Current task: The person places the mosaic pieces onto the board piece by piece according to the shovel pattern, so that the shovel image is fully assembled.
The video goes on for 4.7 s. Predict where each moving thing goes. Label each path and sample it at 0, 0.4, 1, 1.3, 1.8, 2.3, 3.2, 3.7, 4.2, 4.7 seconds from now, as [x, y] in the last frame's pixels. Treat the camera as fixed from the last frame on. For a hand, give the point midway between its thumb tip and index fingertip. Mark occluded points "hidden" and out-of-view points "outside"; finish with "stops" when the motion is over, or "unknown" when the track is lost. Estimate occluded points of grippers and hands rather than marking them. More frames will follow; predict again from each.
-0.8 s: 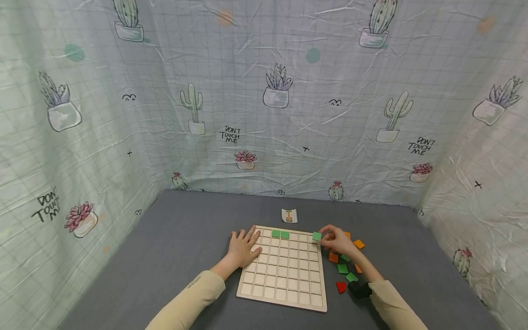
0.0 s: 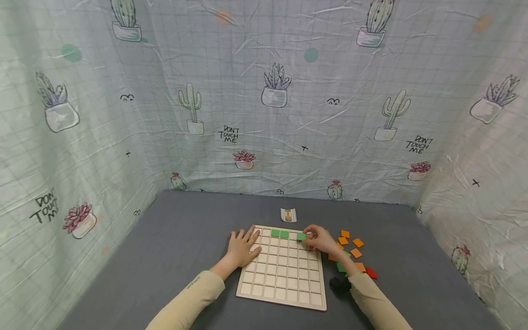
right hand: [301, 238] [298, 236] [295, 235] [293, 236] [294, 236] [294, 237] [300, 235] [311, 239] [326, 243] [335, 248]

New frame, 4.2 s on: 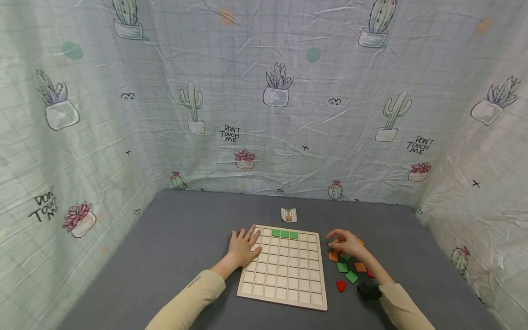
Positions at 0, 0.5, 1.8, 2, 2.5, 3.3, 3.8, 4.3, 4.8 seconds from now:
right hand: [327, 243] [336, 248] [360, 248] stops

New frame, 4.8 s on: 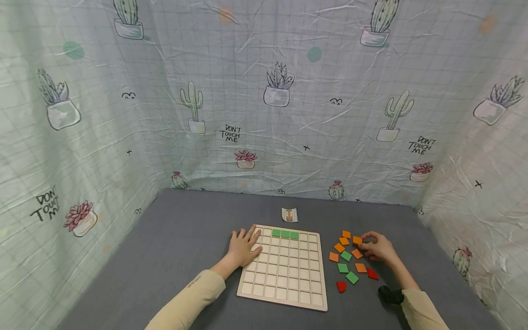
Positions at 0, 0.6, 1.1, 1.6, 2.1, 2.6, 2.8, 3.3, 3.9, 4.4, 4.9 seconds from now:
orange square mosaic tile: [357, 240] [349, 242] [338, 246] [327, 247] [315, 247] [302, 249] [298, 248] [291, 248] [287, 243] stops
right hand: [360, 245] [350, 247] [339, 250] [328, 251] [316, 252] [303, 252] [299, 252] [291, 251] [288, 246] stops

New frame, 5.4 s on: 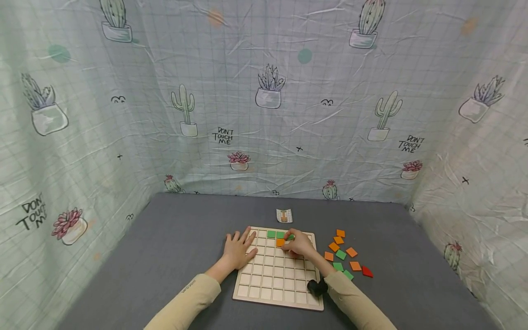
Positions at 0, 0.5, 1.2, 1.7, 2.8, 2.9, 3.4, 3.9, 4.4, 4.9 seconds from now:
right hand: [281, 245] [282, 244] [281, 244] [281, 245] [299, 240] [302, 240] [325, 238] [339, 236] [344, 236] [344, 236]

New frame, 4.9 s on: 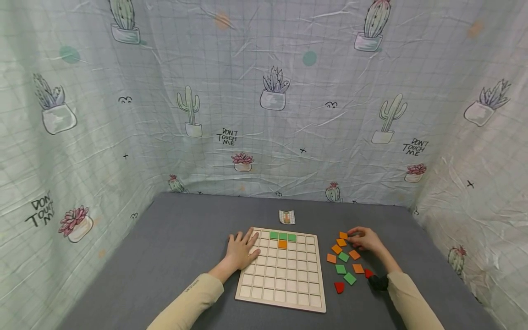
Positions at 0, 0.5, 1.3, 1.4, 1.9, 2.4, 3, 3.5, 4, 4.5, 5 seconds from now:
orange square mosaic tile: [343, 235] [344, 235] [344, 234] [344, 234] [344, 234] [345, 234] [345, 234] [342, 236] [336, 239] [328, 242] [316, 246]
right hand: [347, 238] [346, 238] [347, 238] [346, 238] [347, 239] [348, 238] [346, 238] [343, 239] [337, 241] [330, 246] [317, 250]

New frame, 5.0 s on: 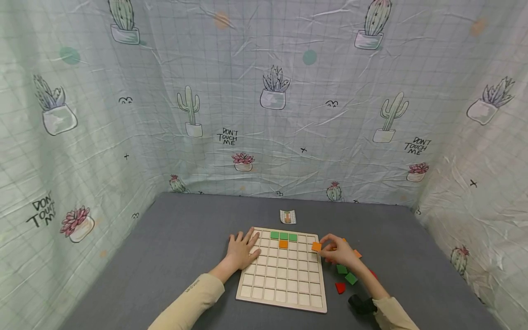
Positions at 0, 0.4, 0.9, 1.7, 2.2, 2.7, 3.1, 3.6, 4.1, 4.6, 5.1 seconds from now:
orange square mosaic tile: [317, 247] [309, 247] [298, 248] [288, 251] [285, 252] stops
right hand: [318, 250] [310, 250] [299, 252] [288, 254] [286, 255] [285, 255] [285, 254] [285, 255] [285, 255] [285, 254] [298, 251]

